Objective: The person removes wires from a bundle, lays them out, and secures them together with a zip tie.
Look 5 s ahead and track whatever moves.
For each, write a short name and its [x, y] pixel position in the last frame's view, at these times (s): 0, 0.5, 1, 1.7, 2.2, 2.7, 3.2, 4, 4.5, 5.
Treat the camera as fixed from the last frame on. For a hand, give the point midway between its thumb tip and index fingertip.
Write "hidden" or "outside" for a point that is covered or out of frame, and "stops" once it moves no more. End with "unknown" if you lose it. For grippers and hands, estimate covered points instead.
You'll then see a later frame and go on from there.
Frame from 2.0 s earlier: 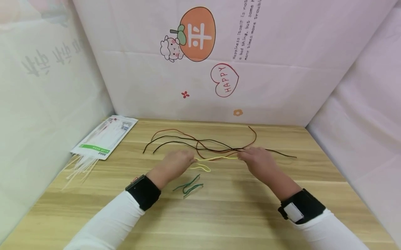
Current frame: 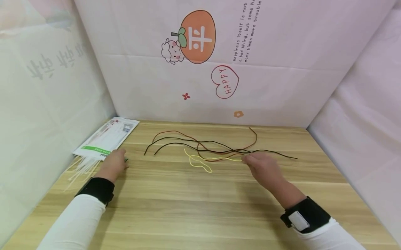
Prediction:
yellow wire: [200, 160] [201, 158] [200, 157] [218, 157] [219, 160] [210, 162] [210, 157] [205, 150] [208, 152] [207, 148]
green wire: [126, 161] [119, 163] [110, 166] stops
left hand: [130, 161] [125, 162] [147, 149] [218, 162] [219, 164] unknown
right hand: [246, 162] [247, 162] [245, 161] [243, 161] [239, 169] [248, 165] [245, 157] [248, 153] [252, 154] [245, 158]

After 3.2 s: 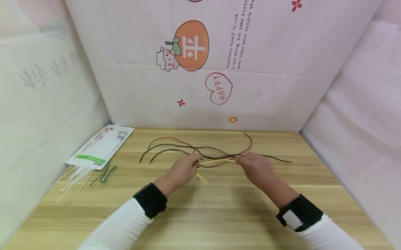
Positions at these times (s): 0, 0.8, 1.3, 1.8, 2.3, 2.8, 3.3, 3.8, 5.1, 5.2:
yellow wire: [206, 162] [201, 156] [203, 158] [202, 154] [203, 155] [207, 158] [208, 156] [205, 160] [205, 166] [205, 170]
left hand: [205, 163] [197, 160] [192, 163] unknown
right hand: [240, 162] [243, 158] [247, 159] [240, 163] [251, 160] [258, 157] [263, 157] [260, 158] [257, 159] [257, 160]

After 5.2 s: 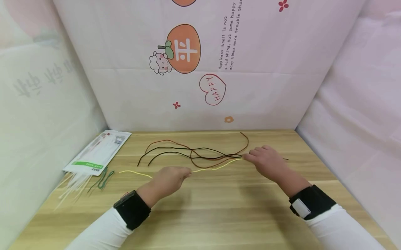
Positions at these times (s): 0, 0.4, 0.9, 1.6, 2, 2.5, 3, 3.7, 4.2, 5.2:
yellow wire: [202, 169] [202, 166] [210, 153] [211, 159] [210, 158] [208, 148] [209, 151] [208, 149] [208, 146] [207, 145]
left hand: [192, 177] [179, 176] [149, 165] [189, 165] [180, 162] [172, 155] [173, 157] [170, 154] stops
right hand: [252, 158] [256, 156] [290, 149] [273, 151] [267, 152] [260, 143] [260, 142] [256, 143] stops

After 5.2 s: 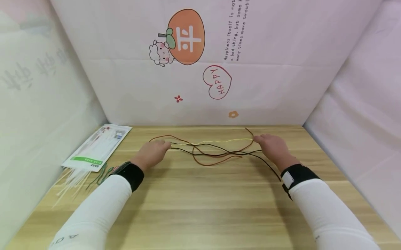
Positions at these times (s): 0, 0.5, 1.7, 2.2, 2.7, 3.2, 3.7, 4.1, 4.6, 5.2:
yellow wire: [211, 142] [209, 143] [207, 152] stops
green wire: [101, 176] [101, 176] [105, 173] [108, 168] [132, 157] [207, 161] [210, 163] [210, 164] [207, 170] [211, 184]
left hand: [170, 150] [174, 146] [111, 164] [112, 171] [133, 159] [212, 153] [216, 157] [220, 162] [214, 174] [217, 182]
right hand: [261, 141] [255, 150] [248, 168] [248, 174] [235, 175] [214, 168] [215, 165] [220, 164] [221, 177] [229, 178]

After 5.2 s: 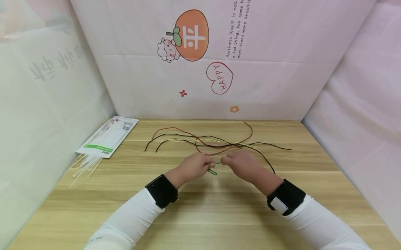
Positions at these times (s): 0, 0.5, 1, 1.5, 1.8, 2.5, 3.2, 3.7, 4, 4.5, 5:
green wire: [212, 169] [213, 159] [218, 155] [210, 152] [210, 158] [214, 154] [208, 155] [207, 155] [207, 149] stops
left hand: [217, 167] [213, 153] [219, 151] [212, 155] [209, 162] [214, 172] [199, 160] [194, 158] [189, 158] [191, 154] [185, 154]
right hand: [228, 164] [231, 158] [234, 156] [235, 155] [242, 153] [250, 155] [254, 151] stops

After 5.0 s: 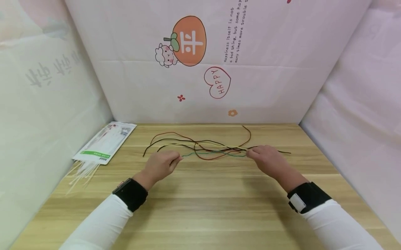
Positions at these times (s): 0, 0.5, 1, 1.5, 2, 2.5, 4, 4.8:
green wire: [207, 153] [209, 159] [207, 144] [206, 143] [205, 148] [201, 149] stops
left hand: [184, 159] [184, 157] [182, 146] [183, 145] [181, 147] [178, 145] unknown
right hand: [254, 155] [252, 155] [248, 150] [240, 144] [238, 147] [236, 144] [218, 167] [216, 166]

